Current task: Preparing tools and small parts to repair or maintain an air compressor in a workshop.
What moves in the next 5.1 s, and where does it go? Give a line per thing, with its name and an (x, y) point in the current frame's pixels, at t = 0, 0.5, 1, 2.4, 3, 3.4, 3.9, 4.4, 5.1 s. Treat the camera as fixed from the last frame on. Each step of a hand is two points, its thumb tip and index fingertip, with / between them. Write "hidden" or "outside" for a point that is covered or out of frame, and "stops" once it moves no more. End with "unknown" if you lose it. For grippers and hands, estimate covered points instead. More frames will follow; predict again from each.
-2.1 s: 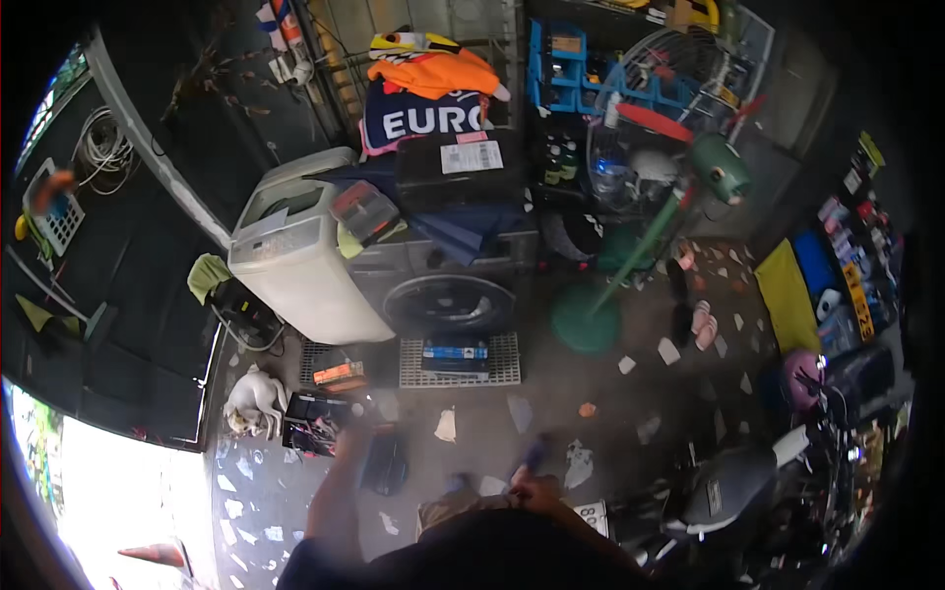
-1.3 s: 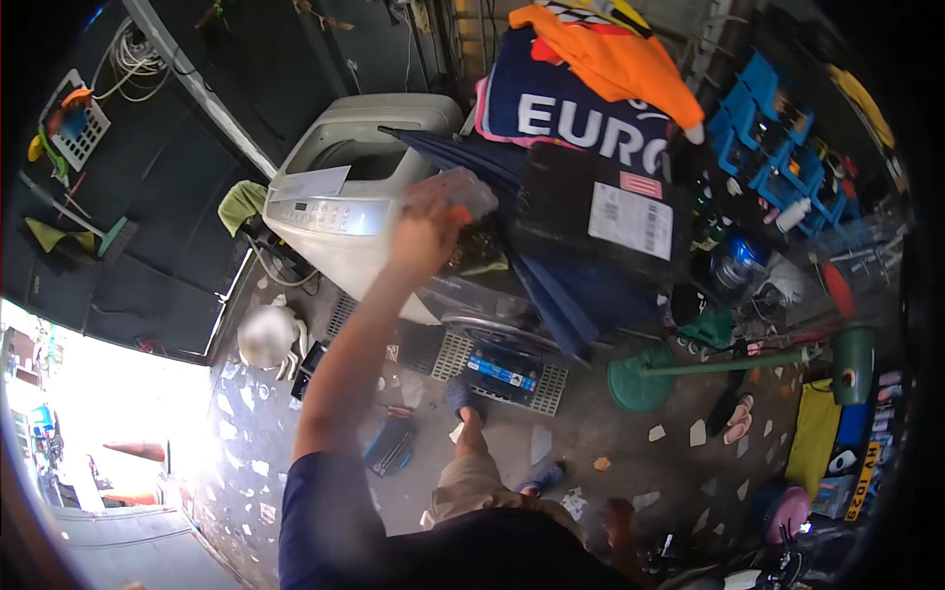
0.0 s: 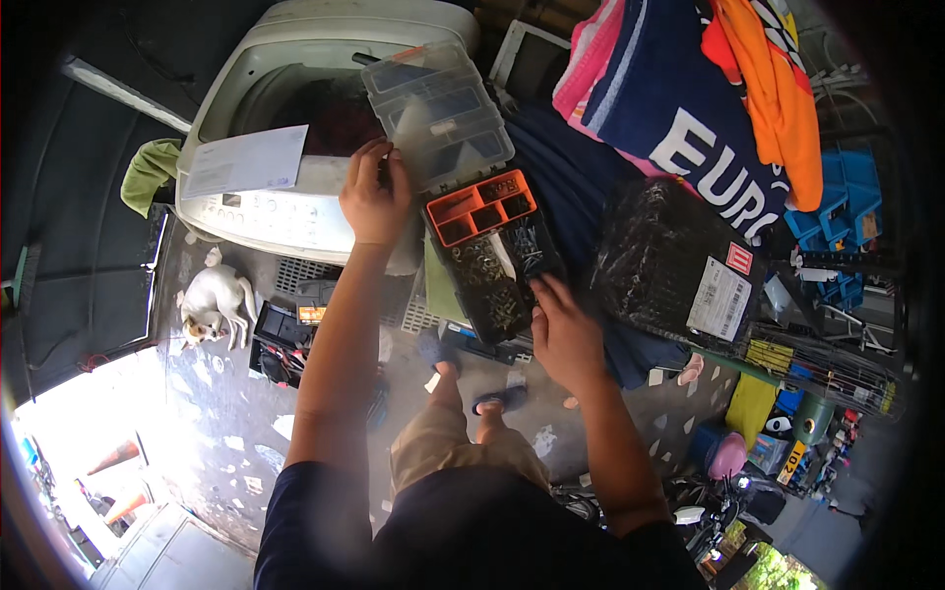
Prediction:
left hand: (395, 150)/(392, 144) (396, 156)/(391, 147) (394, 472)/(386, 465) outside outside outside outside outside outside
right hand: (542, 313)/(538, 288) (538, 302)/(536, 289) (527, 282)/(528, 272) outside outside outside outside outside outside

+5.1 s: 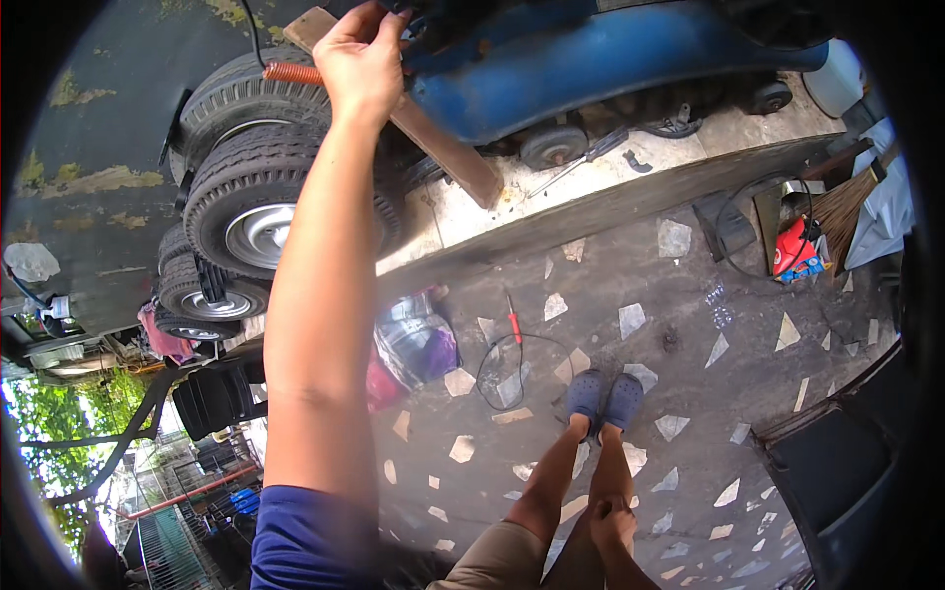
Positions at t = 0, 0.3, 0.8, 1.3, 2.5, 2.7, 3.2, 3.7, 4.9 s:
left hand: (409, 7)/(399, 9) (394, 12)/(400, 13) (367, 9)/outside outside (586, 467)/(577, 468) (645, 569)/(629, 560) outside outside unknown
right hand: (604, 502)/(608, 501) (598, 500)/(603, 500) (592, 496)/(594, 493) (593, 488)/(597, 485) outside outside outside outside outside

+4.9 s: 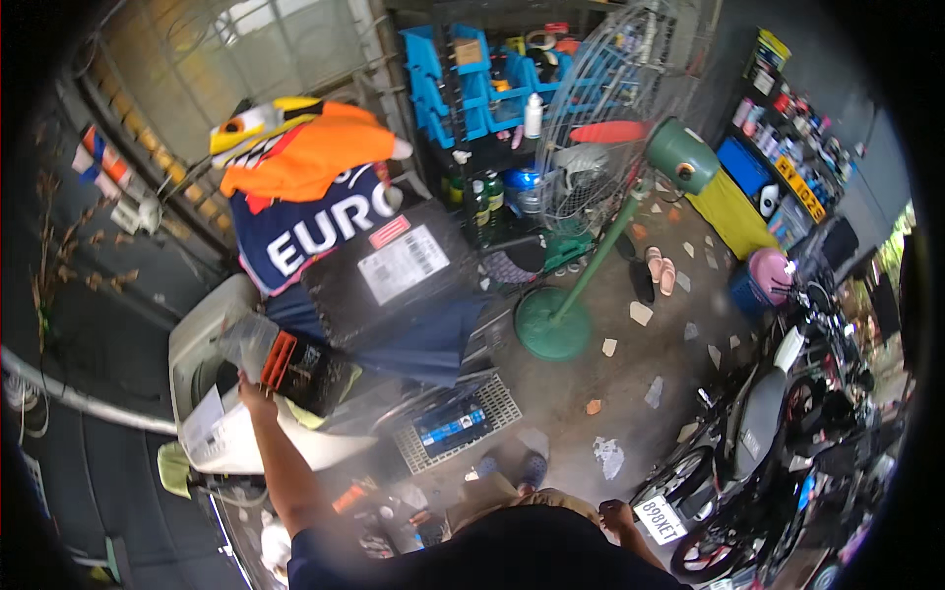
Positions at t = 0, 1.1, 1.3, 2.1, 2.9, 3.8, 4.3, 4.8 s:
screw organizer box with clear lid: (295, 369) (312, 380) hidden hidden hidden hidden hidden hidden
left hand: (238, 368)/(246, 374) (323, 406)/(294, 396) (410, 366)/(388, 347) (664, 310)/(662, 295) (658, 262)/(649, 267) (676, 221)/(676, 224) (674, 209)/(670, 209) (680, 162)/(680, 164)
right hand: (602, 506)/(599, 510) (640, 464)/(637, 466) (666, 456)/(665, 456) (728, 352)/(729, 353) (765, 267)/(763, 279) (758, 198)/(755, 202) (744, 179)/(743, 184) (740, 142)/(739, 145)

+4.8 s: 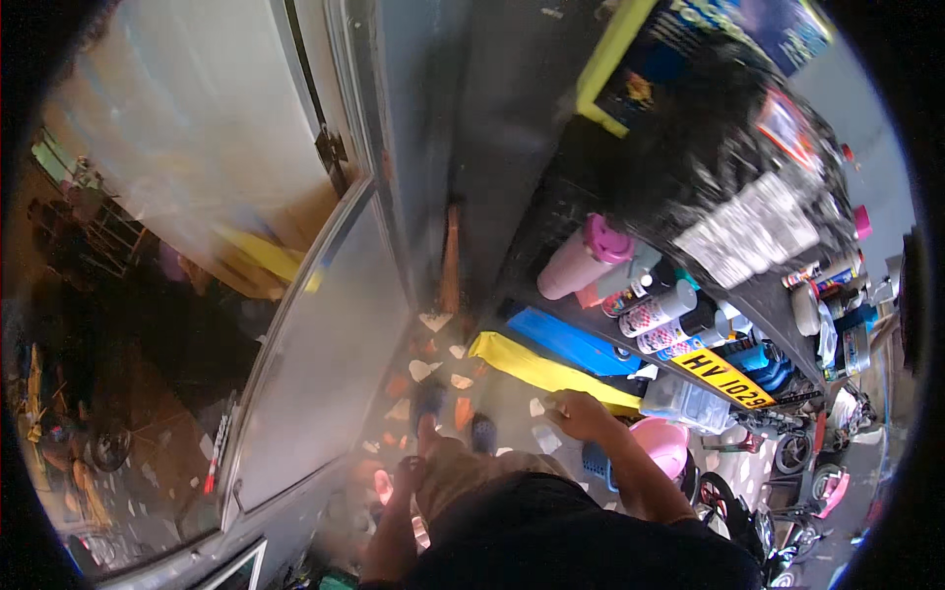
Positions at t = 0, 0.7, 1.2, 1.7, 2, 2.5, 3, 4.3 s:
black plastic-wrapped parcel with white label: (723, 184) (746, 174) (793, 368) (781, 307) (775, 187) (781, 192) stops
left hand: (422, 458)/(426, 457) (619, 252)/(605, 180) (676, 479)/(726, 469) (652, 338)/(667, 271) (648, 219)/(630, 154) (703, 351)/(720, 322) (528, 406)/(530, 398) outside
right hand: (552, 415)/(554, 403) (756, 347)/(770, 332) (688, 429)/(714, 403) (717, 352)/(739, 347) (741, 283)/(792, 271) (549, 503)/(549, 505) (480, 564)/(479, 562) (456, 572)/(453, 567)

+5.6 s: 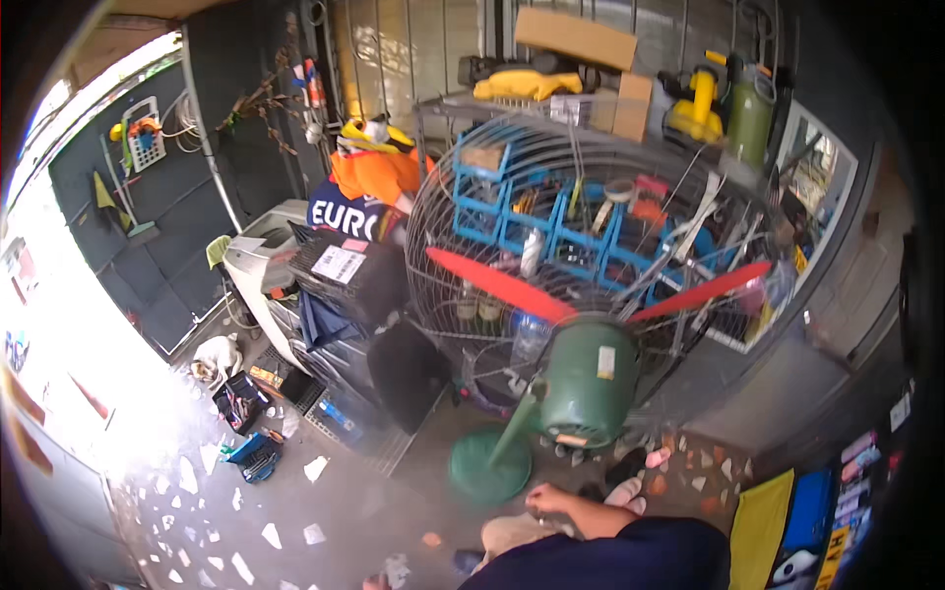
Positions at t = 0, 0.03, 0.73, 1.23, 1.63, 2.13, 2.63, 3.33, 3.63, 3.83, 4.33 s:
left hand: (389, 560)/(386, 561) (379, 560)/(379, 561) (338, 531)/(343, 529) (331, 472)/(332, 475) (350, 504)/(352, 502) (328, 467)/(327, 469) (382, 447)/(378, 446) (401, 433)/(395, 433) (399, 432)/(394, 430) (396, 428)/(392, 426) (377, 437)/(374, 434)
right hand: (528, 500)/(530, 501) (521, 498)/(523, 498) (523, 500)/(528, 502) (390, 457)/(408, 470) (182, 415)/(169, 450) (517, 459)/(553, 452) (534, 434)/(591, 415) (522, 440)/(581, 414) (522, 439)/(581, 414) (526, 436)/(583, 409) (531, 422)/(591, 403)

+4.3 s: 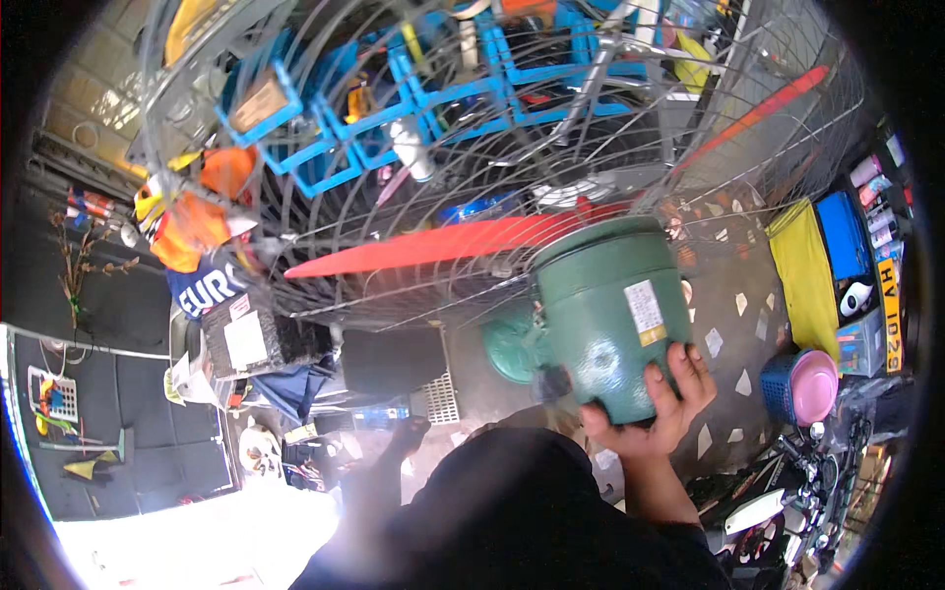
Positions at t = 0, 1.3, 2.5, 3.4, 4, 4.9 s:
green pedestal fan with red blades: (605, 280) (616, 287) (591, 316) (606, 292) (606, 292) hidden
left hand: (430, 421)/(425, 419) (433, 510)/(437, 508) (421, 504)/(423, 502) (417, 501)/(416, 495) (530, 401)/(527, 409) (658, 279)/(656, 283)
right hand: (586, 406)/(654, 362) (674, 373)/(721, 344) (649, 356)/(698, 339) (591, 407)/(644, 390) (647, 494)/(650, 494) (716, 415)/(708, 423)

